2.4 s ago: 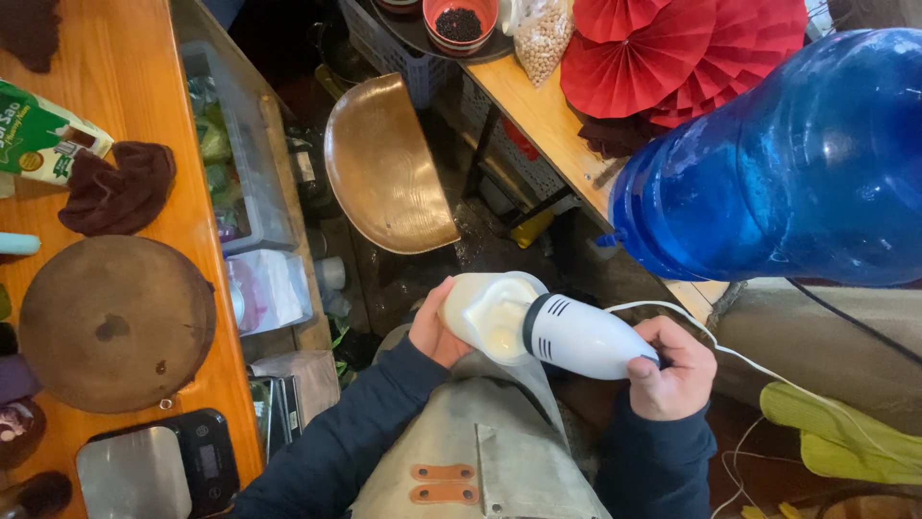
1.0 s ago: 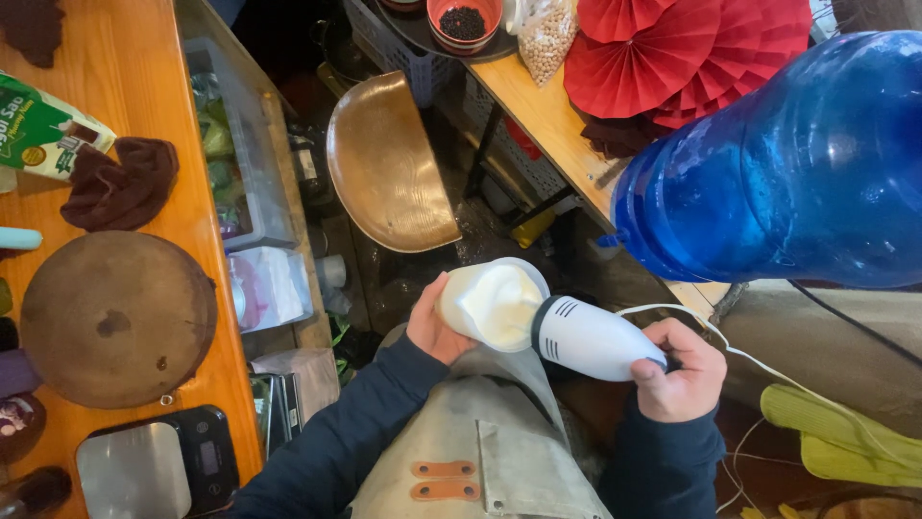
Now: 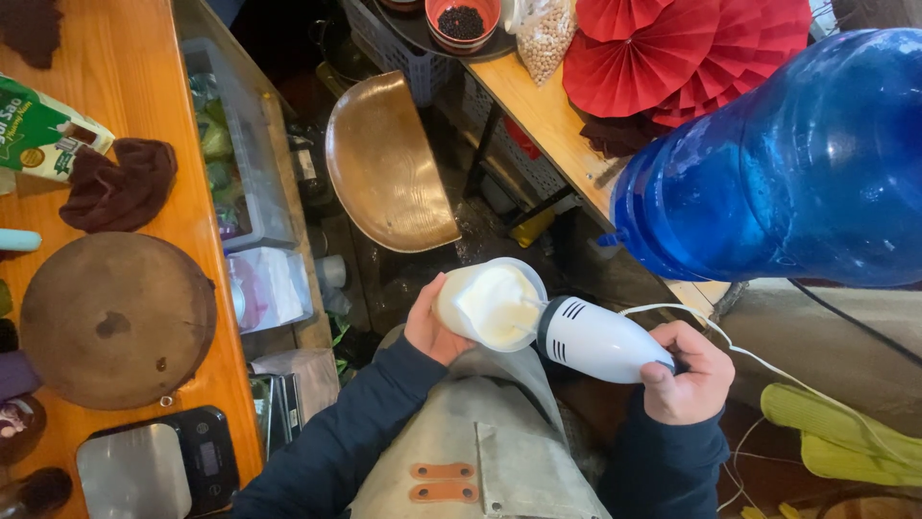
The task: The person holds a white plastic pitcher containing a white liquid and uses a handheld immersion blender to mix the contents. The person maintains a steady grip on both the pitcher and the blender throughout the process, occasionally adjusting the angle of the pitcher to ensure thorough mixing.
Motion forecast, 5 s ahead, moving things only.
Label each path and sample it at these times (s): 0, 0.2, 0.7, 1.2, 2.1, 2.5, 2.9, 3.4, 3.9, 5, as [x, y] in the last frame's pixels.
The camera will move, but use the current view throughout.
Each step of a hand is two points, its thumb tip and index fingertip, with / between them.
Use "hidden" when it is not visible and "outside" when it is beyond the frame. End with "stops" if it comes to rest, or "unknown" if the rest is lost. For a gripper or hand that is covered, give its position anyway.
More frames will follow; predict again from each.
right hand: [648, 368]/[646, 358] [634, 366]/[635, 354] [633, 361]/[634, 353] [627, 363]/[626, 356] [630, 356]/[637, 349] [638, 359]/[630, 346] [626, 362]/[626, 352] [641, 366]/[636, 350] [640, 374]/[638, 354] [627, 369]/[628, 352]

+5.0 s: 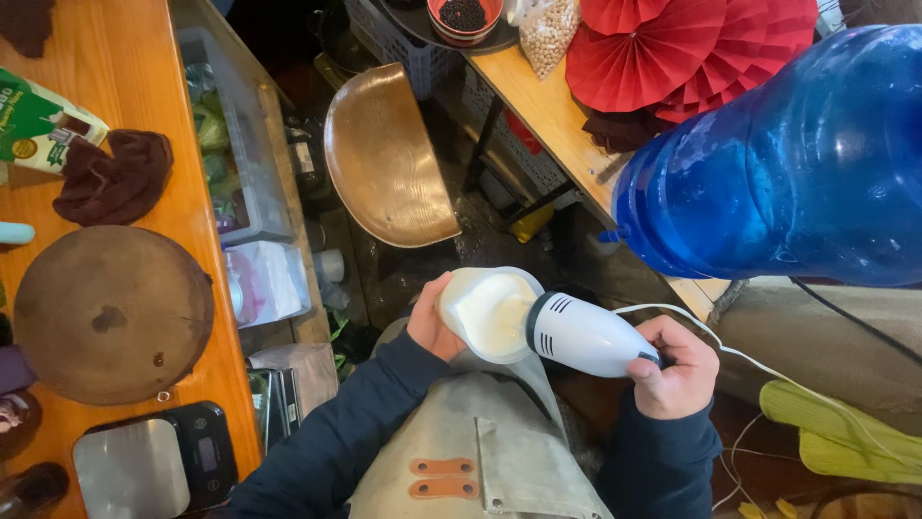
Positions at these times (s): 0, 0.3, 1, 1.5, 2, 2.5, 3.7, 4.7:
white plastic pitcher: [490, 313] [492, 315] [491, 305] [488, 304] [495, 304] [497, 306] [500, 306] [530, 300]
white electric hand mixer: [591, 336] [590, 337] [586, 340] [589, 337] [605, 331] [608, 335] [608, 337] [645, 327]
left hand: [451, 264]/[482, 275] [455, 263]/[486, 276] [450, 268]/[482, 267] [444, 268]/[481, 259] [449, 269]/[478, 265] [451, 272]/[480, 264] [456, 273]/[485, 261] [484, 271]/[519, 267]
right hand: [630, 368]/[630, 350] [627, 368]/[629, 351] [625, 372]/[626, 353] [629, 361]/[630, 348] [654, 361]/[646, 345] [654, 364]/[647, 349] [649, 368]/[653, 350] [702, 357]/[689, 342]

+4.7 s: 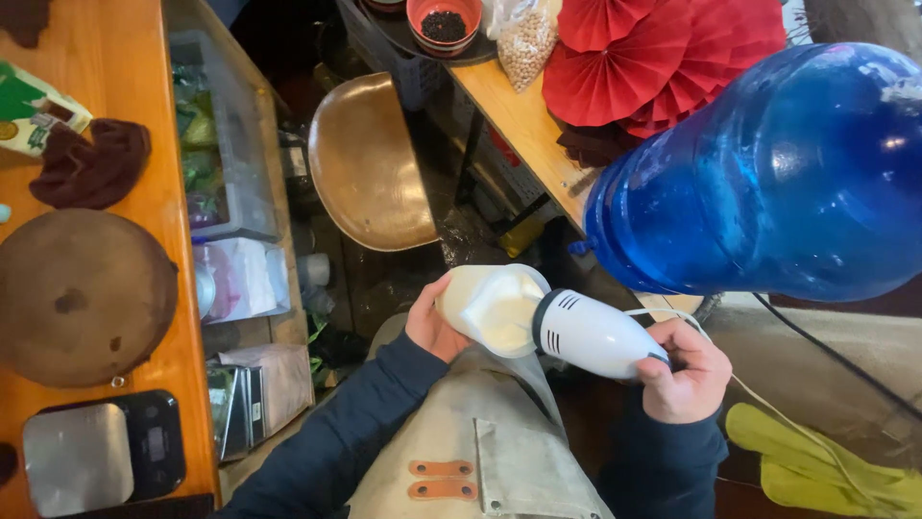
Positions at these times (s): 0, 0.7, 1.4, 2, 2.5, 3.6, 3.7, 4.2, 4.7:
white plastic pitcher: [494, 307] [433, 268] [421, 260] [410, 280] [413, 275] [402, 285] [402, 283] [410, 275] [408, 283]
white electric hand mixer: [598, 336] [500, 310] [453, 315] [453, 329] [439, 331] [461, 348] [461, 349] [452, 346] [450, 337]
left hand: [448, 275]/[486, 273] [397, 229]/[434, 238] [390, 215]/[427, 236] [394, 226]/[426, 251] [388, 223]/[422, 249] [383, 225]/[425, 244] [384, 224]/[424, 243] [382, 220]/[420, 246] [391, 229]/[424, 248]
right hand: [646, 367]/[643, 355] [549, 336]/[543, 343] [490, 349]/[481, 358] [498, 365]/[480, 378] [477, 369]/[465, 377] [517, 394]/[493, 382] [517, 393]/[492, 384] [502, 386]/[481, 382] [498, 384]/[484, 381]

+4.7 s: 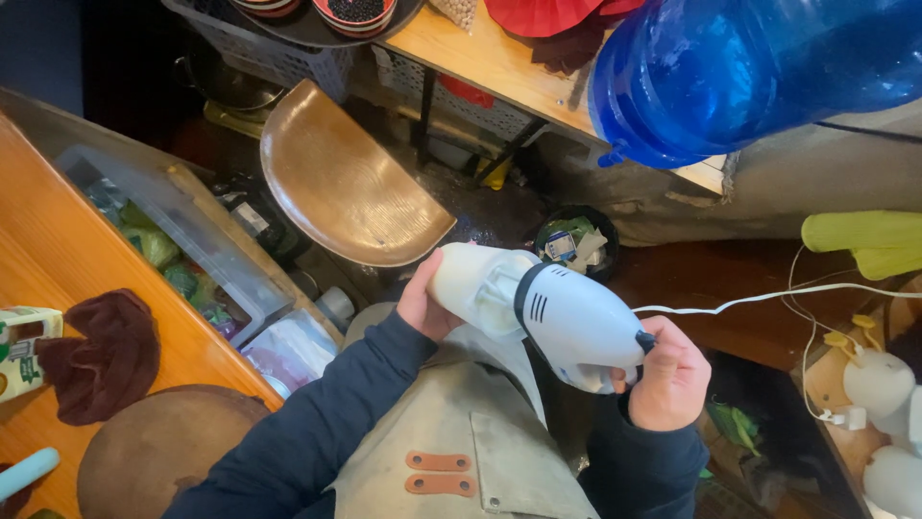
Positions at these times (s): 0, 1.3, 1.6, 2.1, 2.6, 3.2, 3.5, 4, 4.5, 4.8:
left hand: [439, 250]/[473, 246] [427, 245]/[472, 247] [431, 246]/[475, 250] [440, 249]/[475, 255] [434, 246]/[476, 254] [435, 246]/[478, 257] [447, 252]/[481, 271] [437, 249]/[472, 257] [443, 253]/[479, 265] [437, 252]/[474, 254]
right hand: [676, 347]/[627, 341] [676, 353]/[629, 345] [668, 356]/[620, 356] [685, 357]/[626, 350] [683, 351]/[630, 344] [642, 353]/[609, 355] [664, 350]/[620, 346] [648, 354]/[614, 353] [663, 358]/[622, 350] [652, 361]/[618, 356]

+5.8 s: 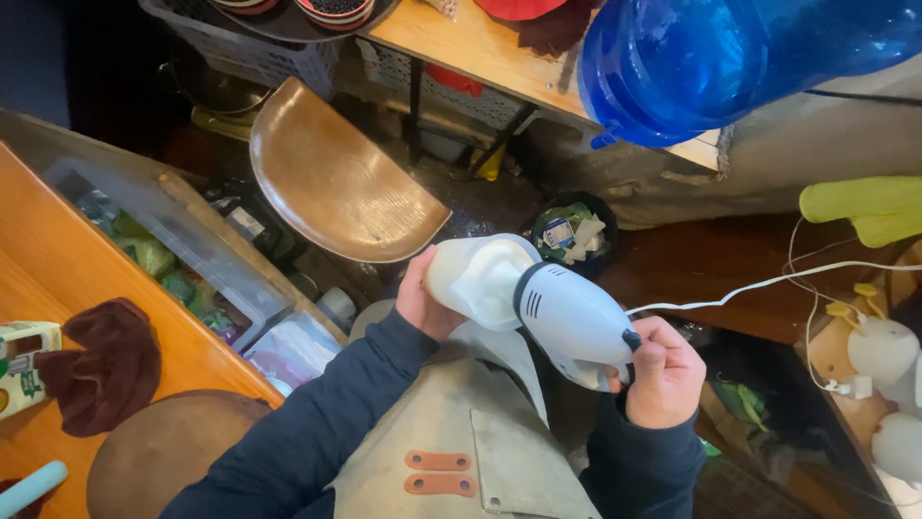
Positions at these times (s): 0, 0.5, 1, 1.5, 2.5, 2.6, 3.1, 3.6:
white electric hand mixer: [575, 320] [563, 315] [584, 322] [584, 324] [594, 318] [595, 318] [578, 328] [566, 328]
right hand: [650, 347]/[617, 345] [643, 345]/[604, 339] [663, 343]/[625, 342] [694, 353]/[628, 347] [694, 346]/[636, 334] [685, 340]/[634, 334] [655, 344]/[631, 349] [633, 347]/[615, 354]

